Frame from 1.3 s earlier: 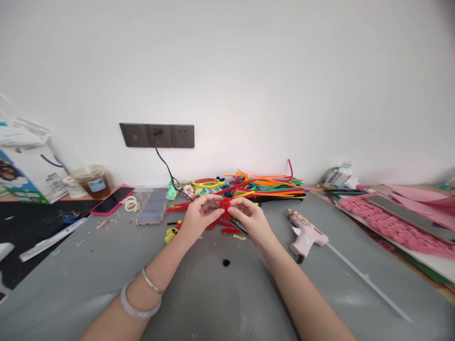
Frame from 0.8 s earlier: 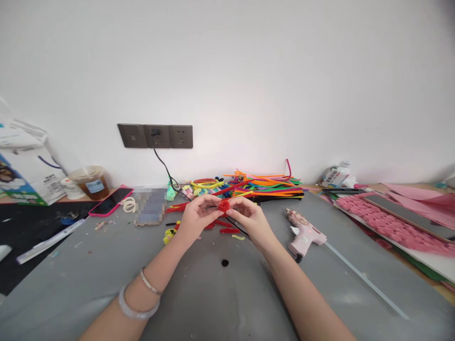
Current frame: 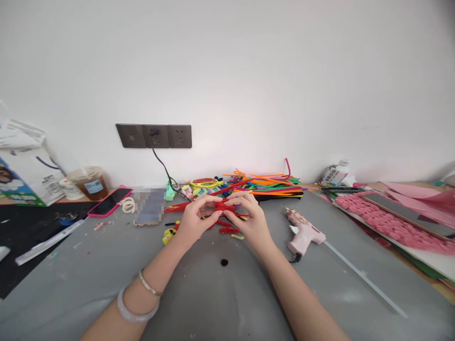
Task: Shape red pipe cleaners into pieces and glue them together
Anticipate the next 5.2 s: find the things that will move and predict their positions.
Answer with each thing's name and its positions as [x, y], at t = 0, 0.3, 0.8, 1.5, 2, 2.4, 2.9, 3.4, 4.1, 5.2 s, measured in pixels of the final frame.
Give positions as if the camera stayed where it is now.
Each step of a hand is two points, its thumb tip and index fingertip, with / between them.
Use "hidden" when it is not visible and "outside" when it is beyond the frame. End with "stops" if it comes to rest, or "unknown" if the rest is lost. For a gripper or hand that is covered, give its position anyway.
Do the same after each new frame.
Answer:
pink hot glue gun: [304, 233] [304, 233] [304, 233] [304, 233] [304, 233] [304, 233] [304, 233] [304, 233] [304, 233] [295, 225]
left hand: [221, 212]/[221, 202] [212, 202]/[211, 195] [215, 204]/[212, 198] [217, 205]/[214, 198] [218, 205]/[214, 199] [218, 206]/[215, 200] [217, 209]/[217, 204] [218, 210]/[216, 206] [216, 205]/[213, 198] [215, 201]/[210, 196]
right hand: [225, 209]/[225, 206] [227, 208]/[229, 200] [229, 207]/[229, 201] [231, 207]/[232, 203] [233, 205]/[233, 203] [231, 207]/[232, 203] [230, 210]/[232, 207] [229, 211]/[232, 209] [266, 198]/[268, 191] [278, 234]/[279, 230]

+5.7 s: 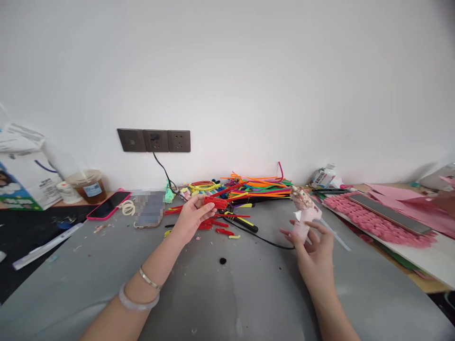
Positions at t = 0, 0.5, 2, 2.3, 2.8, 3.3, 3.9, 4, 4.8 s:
pink hot glue gun: [305, 212] [288, 200] [252, 220] [252, 220] [255, 217] [258, 216] [256, 218] [256, 218] [260, 216]
left hand: [214, 204]/[207, 199] [221, 211]/[215, 205] [221, 214]/[217, 206] [220, 212]/[215, 205] [218, 209]/[212, 203] [215, 207]/[209, 200] [219, 211]/[214, 204] [220, 211]/[215, 205] [216, 208]/[211, 202]
right hand: [290, 231]/[304, 224] [287, 217]/[271, 208] [251, 228]/[240, 237] [251, 228]/[242, 237] [253, 226]/[245, 236] [254, 224]/[248, 234] [256, 228]/[242, 232] [256, 229]/[242, 233] [257, 225]/[248, 231]

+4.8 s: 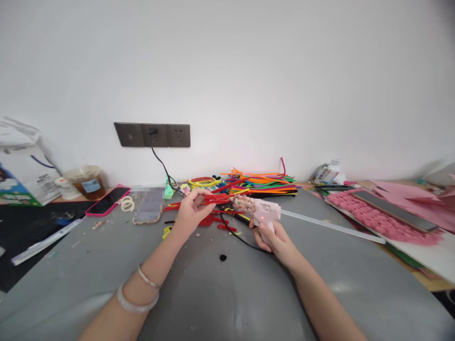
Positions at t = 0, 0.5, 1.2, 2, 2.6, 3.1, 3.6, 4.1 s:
red pipe cleaner craft piece: [217, 199] [211, 195] [204, 192] [200, 189] [212, 200] stops
pink hot glue gun: [262, 212] [311, 223] [302, 231] stops
small folded red pipe cleaner piece: [205, 222] [205, 222] [205, 222] [199, 221] [229, 194] [221, 201] stops
left hand: [216, 204]/[211, 197] [211, 199]/[205, 192] [206, 194]/[200, 189] [201, 191]/[195, 186] [211, 199]/[208, 192] [216, 201]/[208, 198] stops
right hand: [258, 221]/[249, 228] [313, 224]/[294, 225] [295, 234]/[309, 258] [206, 224]/[204, 226] [230, 189]/[231, 194] [221, 196]/[224, 202] stops

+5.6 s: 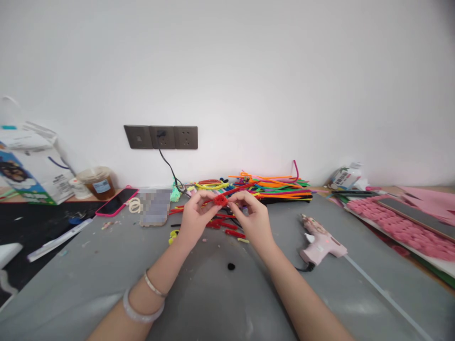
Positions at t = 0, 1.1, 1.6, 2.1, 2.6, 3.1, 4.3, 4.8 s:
left hand: [222, 205]/[214, 200] [221, 207]/[217, 203] [223, 207]/[217, 203] [216, 200]/[207, 193] [217, 201]/[210, 192] [217, 201]/[210, 193] [220, 206]/[215, 193] [221, 206]/[218, 194]
right hand: [231, 202]/[229, 204] [231, 203]/[228, 207] [231, 203]/[228, 207] [242, 196]/[241, 195] [231, 203]/[231, 207] [225, 206]/[231, 209] [226, 205]/[227, 196] [224, 206]/[232, 187]

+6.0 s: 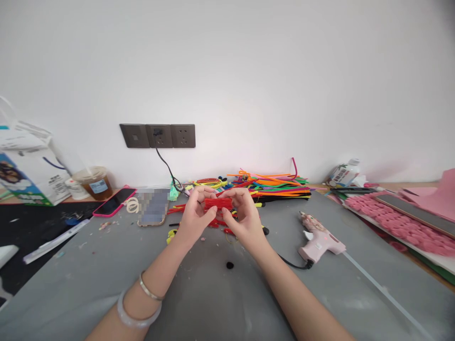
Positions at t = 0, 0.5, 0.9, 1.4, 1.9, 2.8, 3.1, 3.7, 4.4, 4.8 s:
left hand: [219, 206]/[213, 193] [217, 204]/[213, 195] [217, 205]/[215, 198] [219, 206]/[216, 197] [215, 202]/[211, 191] [218, 203]/[212, 192] [219, 203]/[205, 204] [219, 204]/[211, 202] [217, 208]/[210, 206] [213, 210]/[206, 208]
right hand: [224, 208]/[227, 199] [226, 204]/[230, 195] [225, 206]/[230, 195] [228, 203]/[234, 196] [222, 203]/[223, 196] [222, 206]/[218, 205] [221, 207]/[219, 207] [222, 204]/[223, 202] [219, 208]/[220, 207] [216, 210]/[216, 209]

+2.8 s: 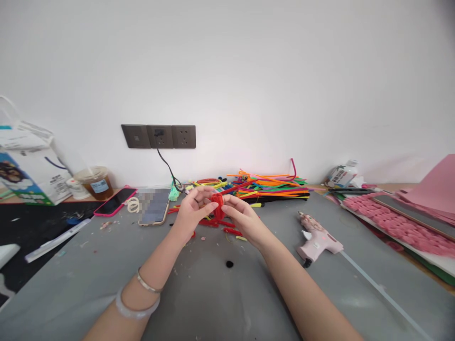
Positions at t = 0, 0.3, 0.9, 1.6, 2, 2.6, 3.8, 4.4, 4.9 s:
red pipe cleaner craft piece: [217, 204] [217, 204] [218, 200] [217, 201] [214, 202] [215, 202] [218, 211] [220, 213] [218, 205]
left hand: [218, 202]/[212, 192] [219, 203]/[205, 203] [218, 204]/[211, 201] [217, 208]/[209, 206] [213, 210]/[206, 208] [214, 209]/[206, 207] [219, 209]/[214, 210] [222, 217]/[215, 209] [221, 209]/[220, 199]
right hand: [221, 205]/[218, 205] [221, 207]/[219, 206] [221, 203]/[223, 202] [218, 207]/[220, 206] [215, 210]/[216, 209] [215, 209]/[216, 209] [218, 205]/[218, 205] [235, 196]/[222, 193] [313, 235]/[309, 234]

